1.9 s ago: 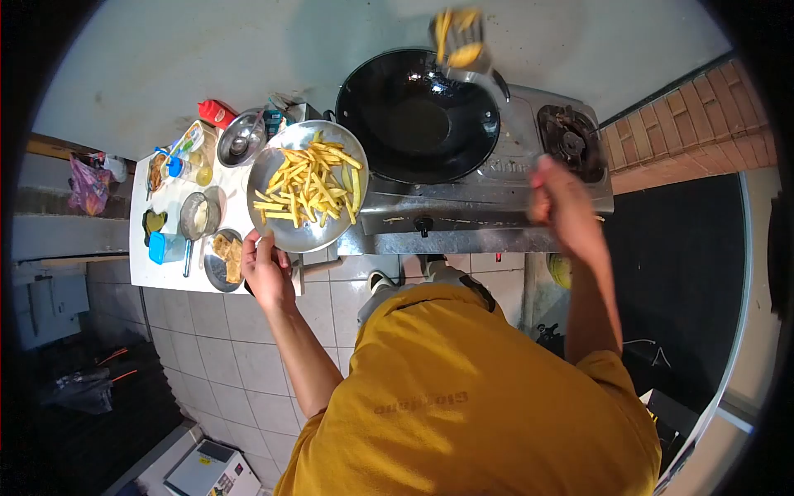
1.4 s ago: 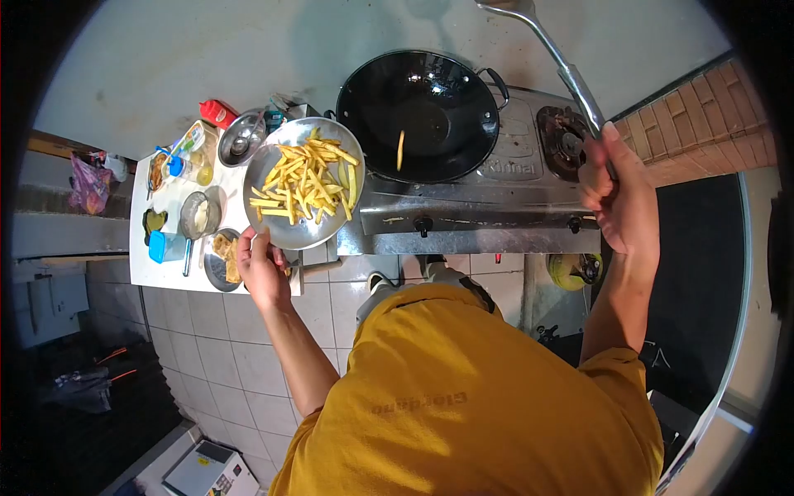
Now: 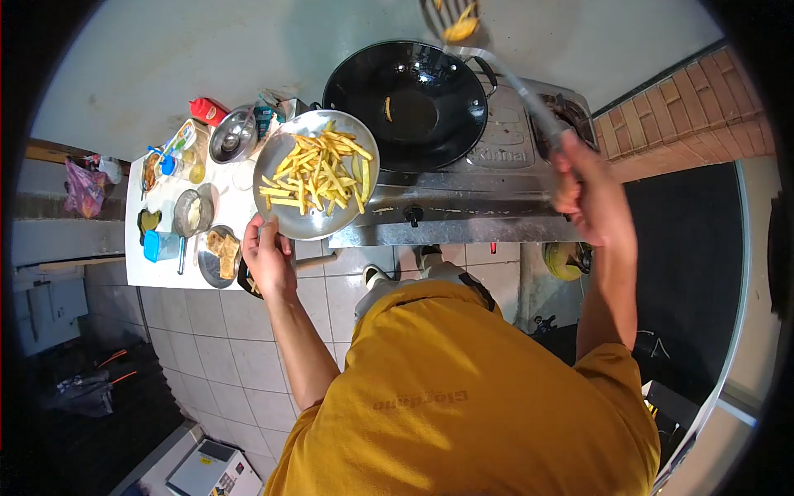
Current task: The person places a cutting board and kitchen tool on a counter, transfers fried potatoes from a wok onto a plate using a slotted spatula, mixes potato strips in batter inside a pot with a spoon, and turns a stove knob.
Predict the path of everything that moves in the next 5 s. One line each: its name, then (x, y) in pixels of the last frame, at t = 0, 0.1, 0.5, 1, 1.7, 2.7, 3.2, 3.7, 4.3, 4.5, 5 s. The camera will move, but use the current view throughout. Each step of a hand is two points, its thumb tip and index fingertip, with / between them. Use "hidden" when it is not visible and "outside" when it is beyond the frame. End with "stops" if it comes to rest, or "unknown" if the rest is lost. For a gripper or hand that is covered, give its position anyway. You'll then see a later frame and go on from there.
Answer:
round steel plate of fries: (316, 175) (315, 175) (317, 175) (316, 175) (375, 158) (303, 201) (300, 209) (301, 208) (301, 209) (301, 210) (309, 215)
slotted metal spatula: (499, 67) (472, 121) (552, 40) (523, 51) (448, 108) (437, 70) (447, 94) (444, 123) (451, 128) stops
small scoop of fried potato strips: (459, 22) (438, 84) (457, 55) (487, 13) (409, 80) hidden hidden hidden hidden hidden hidden
couple of fried potato strips: (388, 109) (388, 109) (388, 109) (388, 109) (388, 109) (388, 109) (411, 124) (397, 142) (394, 148) stops
left hand: (271, 218)/(269, 214) (271, 218)/(267, 214) (273, 219)/(270, 215) (272, 220)/(267, 218) (321, 188)/(322, 185) (267, 247)/(266, 247) (268, 257)/(267, 258) (270, 256)/(269, 257) (273, 255)/(270, 255) (272, 257)/(271, 257) (281, 258)/(279, 258)
right hand: (566, 137)/(561, 170) (528, 153)/(526, 183) (613, 118)/(606, 155) (589, 118)/(582, 153) (512, 188)/(527, 204) (460, 57)/(472, 66) (475, 70)/(484, 75) (487, 101)/(498, 117) (501, 135)/(511, 139) (504, 144)/(507, 144) (503, 141)/(507, 145)

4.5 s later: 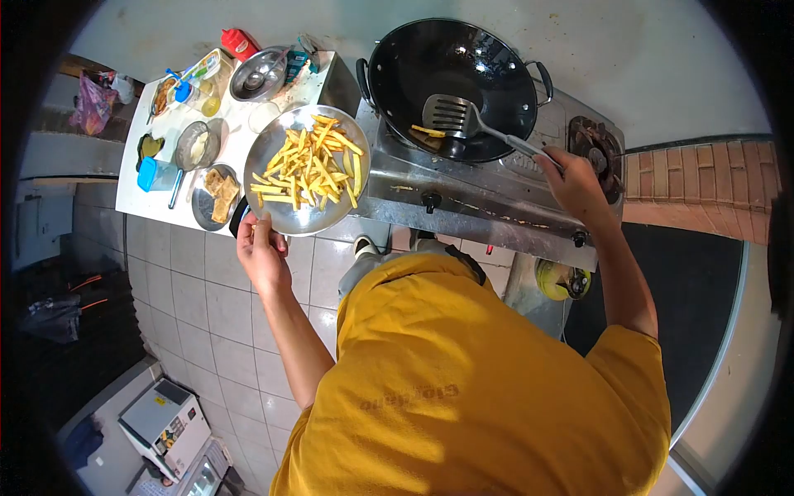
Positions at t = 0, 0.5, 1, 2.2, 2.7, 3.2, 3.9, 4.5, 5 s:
round steel plate of fries: (306, 170) (314, 176) (333, 180) (328, 174) (329, 173) (323, 178) (323, 181) (240, 372) (217, 432)
slotted metal spatula: (488, 129) (488, 128) (461, 112) (450, 107) (411, 128) (480, 92) (473, 113) stops
couple of fried potato strips: (428, 131) (428, 131) (348, 89) (341, 101) (257, 124) hidden hidden hidden hidden
left hand: (265, 214)/(263, 213) (274, 217)/(272, 216) (295, 217)/(294, 215) (291, 213)/(287, 214) (292, 214)/(287, 214) (288, 220)/(285, 219) (295, 232)/(292, 231) (243, 400)/(242, 394) (232, 449)/(232, 447)
right hand: (541, 157)/(543, 158) (540, 153)/(542, 158) (508, 128)/(516, 139) (504, 122)/(508, 129) (486, 148)/(495, 154) (502, 125)/(504, 105) (527, 186)/(523, 180) (345, 330)/(346, 312) (234, 408)/(235, 400)

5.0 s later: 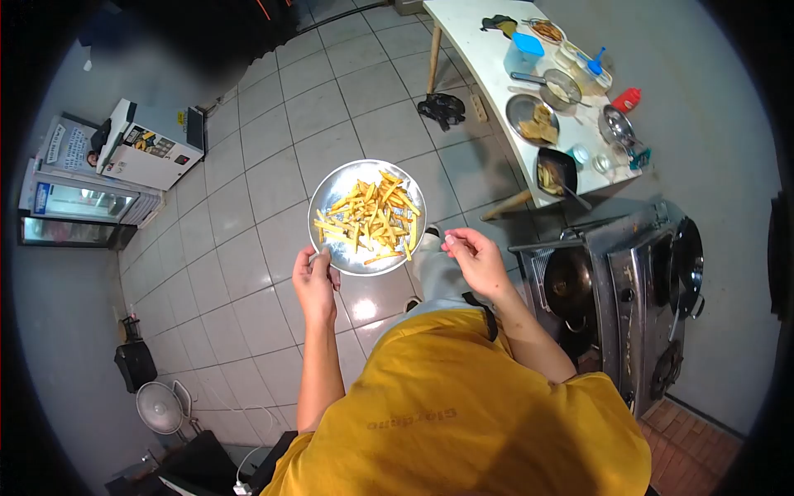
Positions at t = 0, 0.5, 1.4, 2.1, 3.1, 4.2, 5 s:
round steel plate of fries: (367, 217) (361, 72) (465, 40) (472, 39) stops
metal spoon: (576, 100) (576, 100) (576, 100) (576, 100) (576, 100) (576, 100) (576, 68)
left hand: (325, 249)/(324, 246) (319, 79)/(317, 81) (450, 22)/(450, 23) (462, 22)/(458, 24) (514, 34)/(536, 28) (511, 18)/(515, 19) (511, 28)/(510, 31)
right hand: (450, 238)/(447, 234) (424, 61)/(421, 71) (483, 43)/(481, 53) (511, 49)/(503, 52) (530, 95)/(535, 103) (530, 65)/(530, 75) (580, 64)/(581, 68)

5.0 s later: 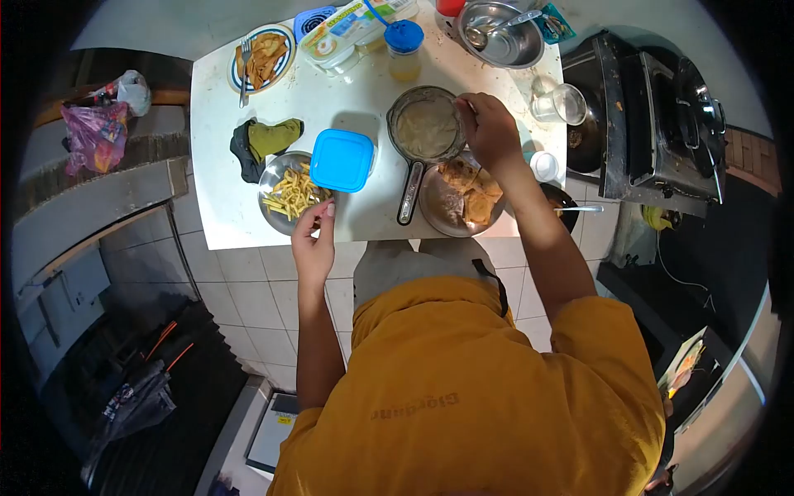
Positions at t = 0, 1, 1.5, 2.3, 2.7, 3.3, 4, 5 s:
saucepan of batter: (427, 125) (418, 121) (418, 121) (450, 153) (449, 173) (466, 201) (532, 212) (559, 207)
metal spoon: (454, 109) (444, 123) (443, 124) (499, 177) (464, 205) (495, 233) (571, 272) (581, 265)
left hand: (331, 209)/(332, 204) (409, 193)/(402, 187) (415, 185)/(407, 179) (427, 222)/(407, 215) (409, 235)/(389, 225) (402, 254)/(390, 240) (470, 262)/(459, 249) (500, 254)/(490, 237)
right hand: (459, 104)/(461, 100) (469, 127)/(461, 125) (456, 129)/(454, 122) (510, 197)/(513, 186) (481, 239)/(481, 230) (505, 260)/(504, 249) (570, 296)/(576, 291) (578, 288)/(587, 283)

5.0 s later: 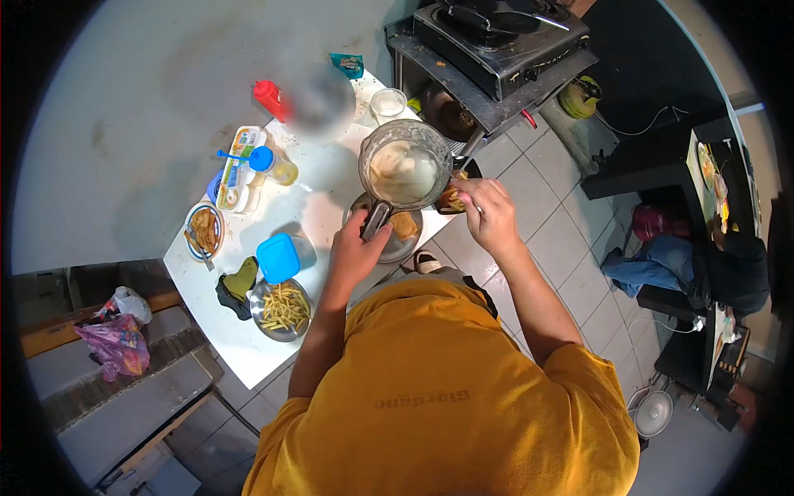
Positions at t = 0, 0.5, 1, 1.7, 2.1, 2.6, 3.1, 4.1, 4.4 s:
saucepan of batter: (406, 164) (416, 171) (423, 177) (436, 184) (445, 185) (445, 179) (452, 179) (458, 178) (463, 180)
metal spoon: (442, 177) (450, 186) (451, 198) (461, 205) (481, 188) (482, 206) (492, 187) (471, 203) (501, 186)
left hand: (388, 227)/(378, 224) (398, 233)/(387, 230) (403, 238)/(392, 236) (413, 244)/(401, 240) (419, 244)/(406, 243) (418, 240)/(409, 234) (423, 238)/(413, 234) stops
right hand: (457, 193)/(456, 182) (462, 199)/(462, 188) (467, 208)/(469, 199) (476, 219)/(477, 211) (497, 202)/(492, 198) (511, 220)/(503, 216) (509, 201)/(509, 197) (483, 217)/(485, 214) (514, 202)/(516, 199)

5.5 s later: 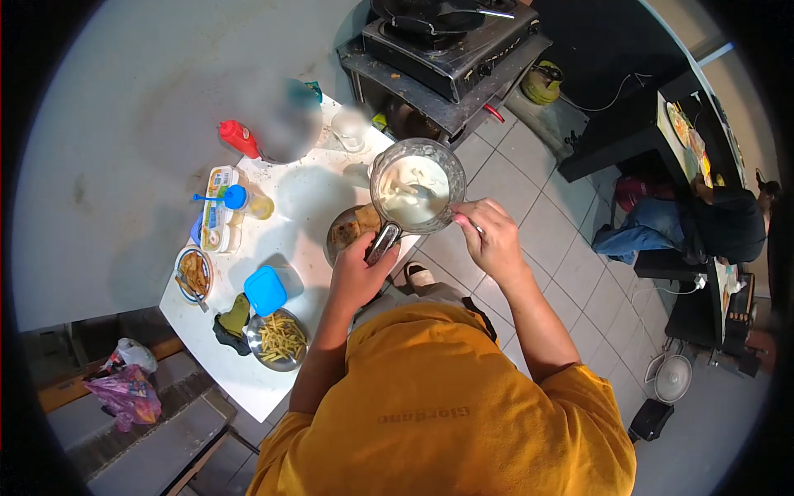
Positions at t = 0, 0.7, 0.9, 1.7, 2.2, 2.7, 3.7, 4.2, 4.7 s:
saucepan of batter: (417, 186) (421, 197) (424, 199) (433, 193) (435, 195) (436, 196) (451, 194) stops
metal spoon: (444, 206) (449, 191) (446, 210) (453, 216) (469, 190) (457, 204) (490, 192) (488, 205) (496, 195)
left hand: (395, 249)/(384, 249) (398, 259)/(386, 259) (400, 261)/(388, 260) (407, 254)/(395, 252) (406, 257)/(400, 253) (406, 258)/(395, 258) (417, 252)/(409, 250) stops
right hand: (455, 220)/(457, 212) (462, 200)/(462, 193) (449, 215)/(447, 207) (465, 227)/(467, 222) (483, 199)/(484, 194) (480, 213)/(476, 209) (510, 201)/(509, 198) (517, 209)/(509, 209) (523, 193)/(517, 199)

